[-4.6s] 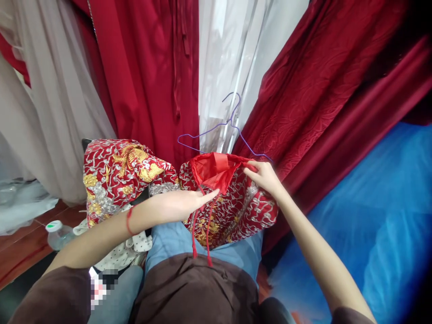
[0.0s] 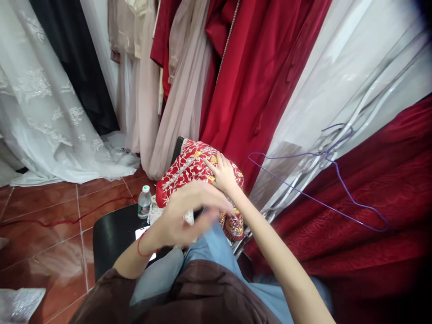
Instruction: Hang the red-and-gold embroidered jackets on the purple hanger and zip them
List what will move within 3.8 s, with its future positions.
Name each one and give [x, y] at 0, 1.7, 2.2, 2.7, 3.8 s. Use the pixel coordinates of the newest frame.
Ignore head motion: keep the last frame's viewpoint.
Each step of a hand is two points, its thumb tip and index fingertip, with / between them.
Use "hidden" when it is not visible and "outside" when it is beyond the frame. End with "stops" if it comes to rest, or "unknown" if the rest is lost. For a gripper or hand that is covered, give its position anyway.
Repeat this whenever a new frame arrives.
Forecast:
red-and-gold embroidered garment with red band: [201, 178] [212, 152] [255, 172] [270, 223] [307, 232]
left hand: [210, 216]/[228, 215] [196, 180]/[195, 181] unknown
right hand: [210, 176]/[205, 158] [229, 140]/[223, 139] [283, 152]/[279, 154] [289, 201]/[291, 187] [378, 180]/[362, 180]

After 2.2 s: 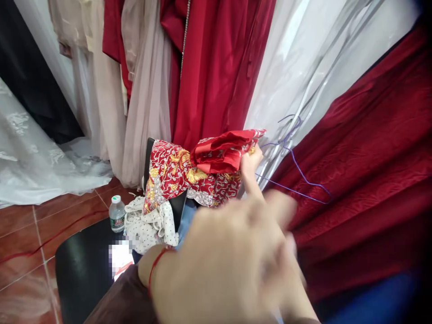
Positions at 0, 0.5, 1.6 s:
red-and-gold embroidered garment with red band: [223, 167] [242, 212] [267, 216]
right hand: [243, 145]/[241, 147] [255, 189]/[256, 176] [313, 161]/[303, 162]

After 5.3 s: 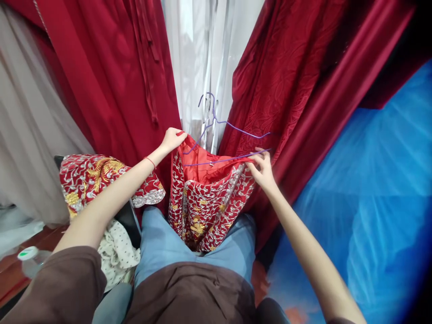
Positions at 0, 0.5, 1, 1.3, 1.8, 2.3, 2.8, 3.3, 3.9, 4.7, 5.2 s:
red-and-gold embroidered garment with red band: [208, 200] [206, 199] [207, 196] [215, 193] [215, 191] [207, 193] [204, 196] [197, 192] [197, 192] [201, 191] [203, 190]
purple wire hanger: [219, 140] [219, 140] [217, 139] [218, 139] [212, 136] [209, 138] [208, 141] [210, 131] stops
right hand: [246, 161]/[245, 162] [236, 157]/[235, 158] [258, 161]/[256, 161] [275, 156]/[273, 155] [271, 141]/[270, 139] [239, 140]/[240, 145] [214, 161]/[222, 163] [205, 159]/[217, 162] [201, 148]/[197, 148] [189, 133]/[192, 137] [189, 134]/[191, 139]

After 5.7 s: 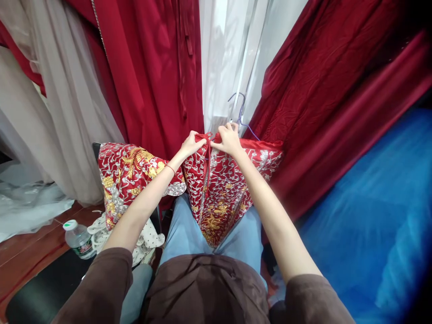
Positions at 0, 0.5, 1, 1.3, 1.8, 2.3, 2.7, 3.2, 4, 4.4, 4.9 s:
left hand: [203, 140]/[200, 137] [206, 140]/[202, 141] [207, 141]/[202, 141] [207, 141]/[203, 142] [206, 142]/[203, 143] [207, 142]/[203, 143] [206, 135]/[202, 134] [203, 195]/[202, 195] [205, 192]/[206, 189] [208, 193]/[211, 194] [205, 180]/[203, 183]
right hand: [209, 139]/[216, 136] [210, 139]/[209, 136] [213, 100]/[212, 98] [214, 120]/[213, 117] [207, 188]/[208, 194] [209, 188]/[206, 192] [204, 190]/[203, 193] [204, 189]/[203, 192] [205, 173]/[205, 182] [207, 158]/[207, 164] [209, 155]/[210, 161]

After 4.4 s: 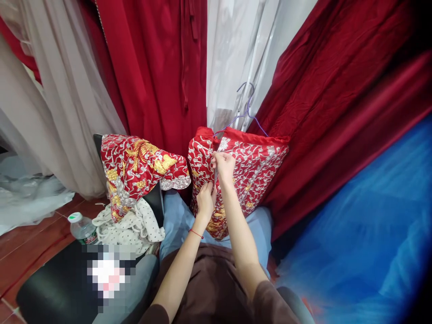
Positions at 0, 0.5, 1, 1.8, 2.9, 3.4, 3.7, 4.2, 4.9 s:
red-and-gold embroidered garment with red band: [236, 178] [233, 178] [224, 183] [227, 180] [228, 182] stops
left hand: [213, 187]/[215, 188] [211, 174]/[208, 177] unknown
right hand: [214, 151]/[214, 158] [217, 148]/[217, 155] [264, 131]/[263, 135] [285, 134]/[283, 133] [214, 151]/[213, 151] [214, 152]/[212, 152] [215, 151]/[213, 152] [218, 138]/[216, 137] [220, 133]/[216, 133]

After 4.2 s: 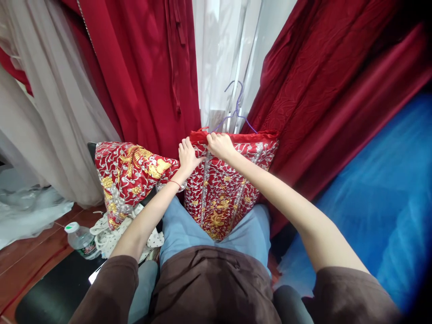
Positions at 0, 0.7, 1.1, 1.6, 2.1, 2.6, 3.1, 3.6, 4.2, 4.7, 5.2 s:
left hand: [211, 155]/[192, 136] [204, 134]/[201, 136] [201, 142]/[203, 132] [201, 136]/[199, 139] [198, 142]/[199, 135] [197, 140]/[198, 142] [196, 142]/[197, 139] [197, 135]/[197, 135] [206, 132]/[205, 133] [209, 136]/[207, 138] [212, 141]/[213, 146]
right hand: [212, 140]/[210, 138] [213, 134]/[210, 134] [213, 135]/[210, 134] [208, 133]/[204, 130] [205, 125]/[202, 127] [206, 125]/[205, 126] [201, 131]/[197, 132] [205, 138]/[205, 137] [202, 117]/[204, 118] [200, 112]/[202, 110] [214, 183]/[210, 181]

